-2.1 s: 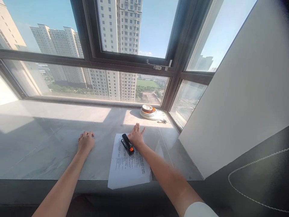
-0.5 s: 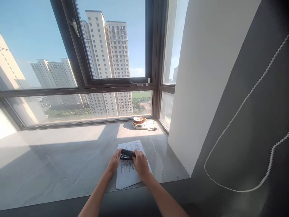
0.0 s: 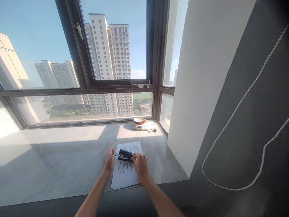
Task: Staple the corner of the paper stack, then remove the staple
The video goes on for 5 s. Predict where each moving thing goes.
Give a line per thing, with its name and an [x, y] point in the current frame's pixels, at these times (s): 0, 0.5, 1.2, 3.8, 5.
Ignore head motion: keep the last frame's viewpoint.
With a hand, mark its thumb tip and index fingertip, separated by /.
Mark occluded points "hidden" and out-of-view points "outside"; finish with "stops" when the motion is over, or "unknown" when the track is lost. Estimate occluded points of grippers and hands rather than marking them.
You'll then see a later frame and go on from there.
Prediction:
black stapler with orange button: [126, 156] [123, 155] [121, 149] [128, 155] [128, 155]
left hand: [114, 148]/[115, 148] [113, 148]/[115, 147] [114, 149]/[113, 151] [110, 149]/[104, 160] [111, 149]/[105, 159]
right hand: [133, 158]/[131, 160] [125, 158]/[123, 155] [115, 153]/[114, 153] unknown

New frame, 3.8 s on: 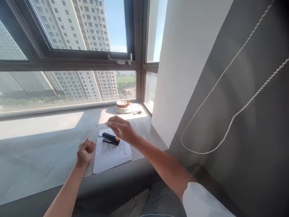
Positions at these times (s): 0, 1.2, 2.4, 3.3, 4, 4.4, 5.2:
strip of metal staples: hidden hidden [86, 140] [94, 139] [93, 139] [97, 139] [96, 138]
left hand: [88, 137]/[83, 149] [89, 136]/[84, 147] [94, 135]/[94, 135] [99, 137]/[100, 135] stops

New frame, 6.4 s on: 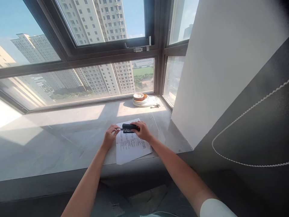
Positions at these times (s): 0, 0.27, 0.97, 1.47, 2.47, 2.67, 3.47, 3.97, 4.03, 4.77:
black stapler with orange button: [131, 128] [131, 129] [133, 128] [128, 134] [145, 113] [145, 112] [141, 112] [140, 115] [140, 115] [135, 120]
stack of printed paper: [132, 142] [132, 142] [132, 142] [132, 142] [132, 142] [132, 142] [133, 144] [137, 149] stops
strip of metal staples: [115, 131] [114, 132] [114, 131] [115, 133] [113, 131] [116, 131] hidden hidden hidden [129, 125]
left hand: [120, 129]/[121, 129] [120, 130]/[121, 129] [119, 131]/[119, 130] [122, 135]/[122, 132] [119, 128]/[120, 130] [119, 129]/[120, 129] [125, 122]/[126, 123] [131, 126]/[131, 125] stops
right hand: [132, 130]/[130, 125] [132, 130]/[130, 125] [134, 129]/[132, 124] [129, 135]/[127, 130] [143, 114]/[145, 112] [143, 113]/[145, 111] [142, 112]/[140, 110] [142, 114]/[138, 113] [142, 114]/[138, 112] [133, 117]/[135, 121]

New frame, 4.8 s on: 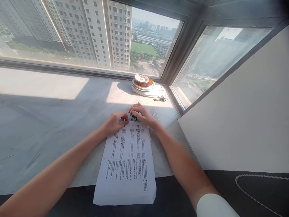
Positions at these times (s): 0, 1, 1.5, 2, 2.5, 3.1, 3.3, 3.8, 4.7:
black stapler with orange button: [134, 116] [133, 117] [133, 117] [133, 117] [132, 117] [133, 115] [133, 114] [143, 111] [146, 140]
stack of printed paper: [128, 159] [124, 161] [126, 161] [127, 160] [127, 160] [127, 159] [127, 159] [128, 159] [143, 154]
left hand: [128, 121]/[127, 121] [129, 122]/[127, 121] [130, 121]/[126, 121] [130, 121]/[126, 121] [129, 122]/[125, 124] [128, 122]/[126, 122] [128, 123]/[126, 122] [127, 122]/[126, 121] [114, 107]/[116, 108]
right hand: [132, 111]/[132, 117] [131, 115]/[130, 118] [131, 115]/[130, 117] [130, 116]/[129, 119] [129, 120]/[128, 124] [135, 111]/[128, 112] [136, 114]/[129, 112] [143, 114]/[144, 110] [157, 120]/[156, 119]

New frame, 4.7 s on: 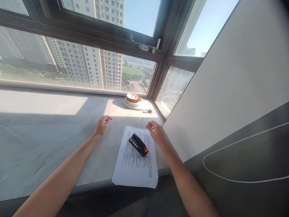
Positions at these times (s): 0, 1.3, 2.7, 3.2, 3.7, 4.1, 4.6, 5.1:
black stapler with orange button: [139, 145] [139, 145] [129, 145] [85, 149] [111, 144] [121, 140] [121, 140] [119, 140]
stack of printed paper: [136, 156] [136, 157] [128, 158] [85, 164] [112, 157] [124, 149] stops
left hand: [111, 120]/[113, 121] [123, 140]/[125, 133] [117, 203]/[128, 191] unknown
right hand: [145, 127]/[145, 126] [134, 131]/[137, 124] [124, 132]/[128, 123] [81, 135]/[87, 124] [108, 132]/[111, 121] [116, 129]/[118, 120] [119, 125]/[118, 120] [115, 141]/[118, 137]

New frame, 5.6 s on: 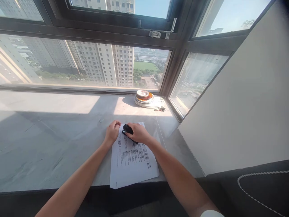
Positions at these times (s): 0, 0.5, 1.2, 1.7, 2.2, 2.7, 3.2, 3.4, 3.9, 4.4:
black stapler with orange button: [130, 133] [131, 133] [130, 132] [131, 126] [129, 125] [129, 130] [130, 134] [131, 134] stops
left hand: [118, 126]/[121, 125] [120, 123]/[123, 124] [119, 121]/[122, 123] [114, 118]/[118, 119] [119, 119]/[121, 118] [114, 120]/[114, 117] [128, 125]/[125, 120] [127, 125]/[125, 121] [101, 121]/[100, 117] [106, 121]/[106, 120]
right hand: [126, 133]/[127, 131] [128, 125]/[125, 127] [132, 124]/[131, 129] [131, 131]/[126, 126] [134, 127]/[124, 126] [130, 134]/[129, 133] [125, 128]/[120, 126] [127, 124]/[124, 125] [161, 120]/[158, 117] [151, 116]/[147, 115]

